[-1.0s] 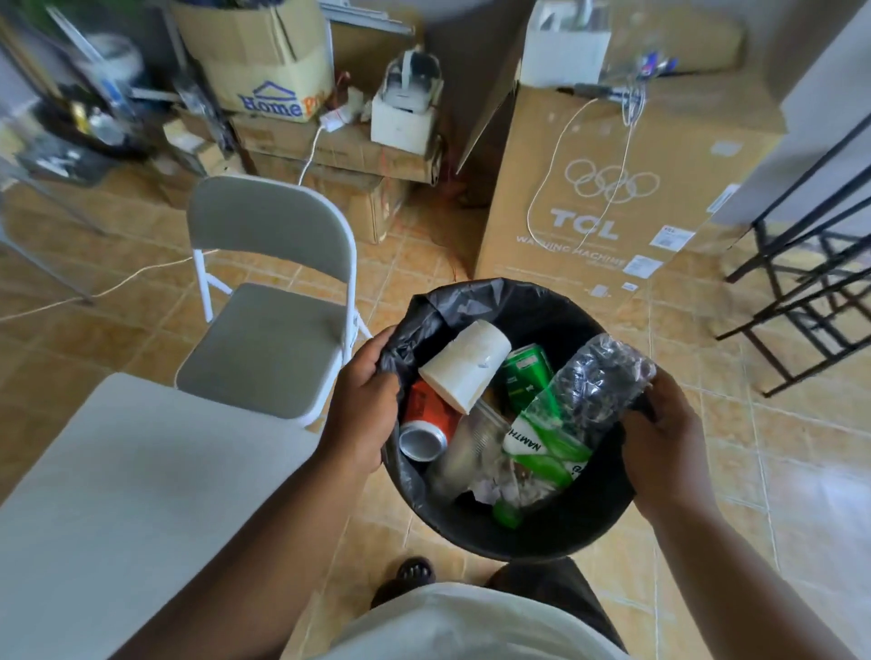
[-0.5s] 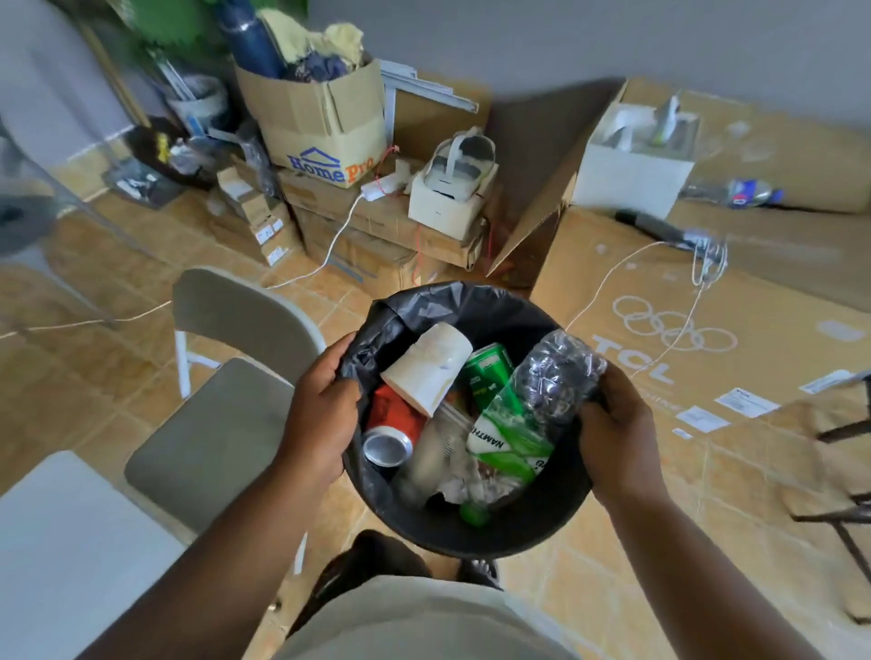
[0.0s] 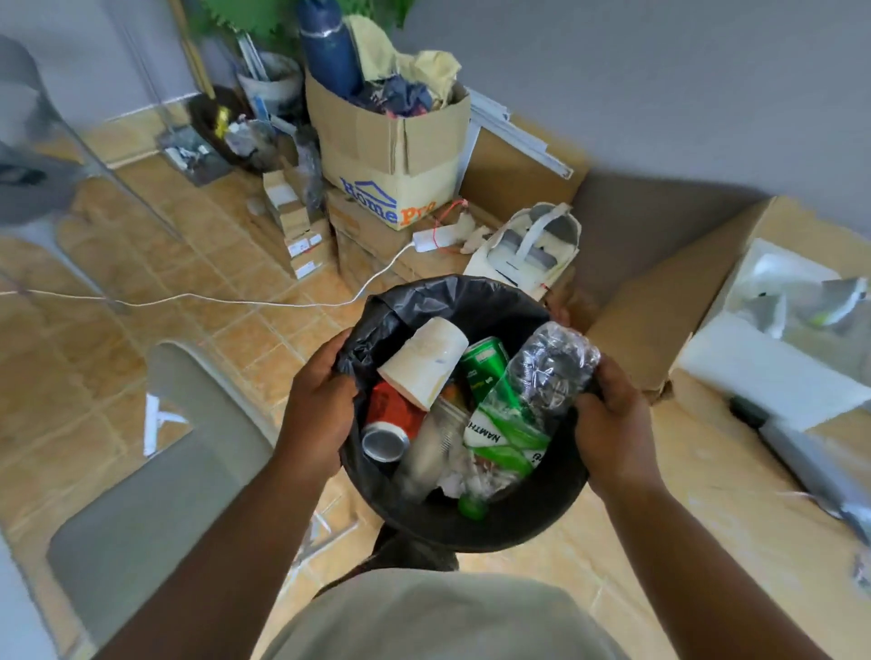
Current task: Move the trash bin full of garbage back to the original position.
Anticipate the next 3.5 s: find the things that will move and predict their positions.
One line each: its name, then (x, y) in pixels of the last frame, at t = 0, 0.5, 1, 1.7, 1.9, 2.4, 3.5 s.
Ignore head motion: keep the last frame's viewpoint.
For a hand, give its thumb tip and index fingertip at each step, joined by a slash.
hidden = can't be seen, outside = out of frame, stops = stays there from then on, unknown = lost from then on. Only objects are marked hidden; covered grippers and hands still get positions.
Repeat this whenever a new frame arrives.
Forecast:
black trash bin full of garbage: (464, 412) (347, 210) (173, 141) outside outside outside outside
left hand: (353, 384)/(369, 328) (257, 223)/(251, 166) (102, 178)/(60, 134) outside outside outside outside
right hand: (579, 404)/(566, 349) (426, 190)/(406, 160) (219, 101)/(187, 82) outside outside outside outside

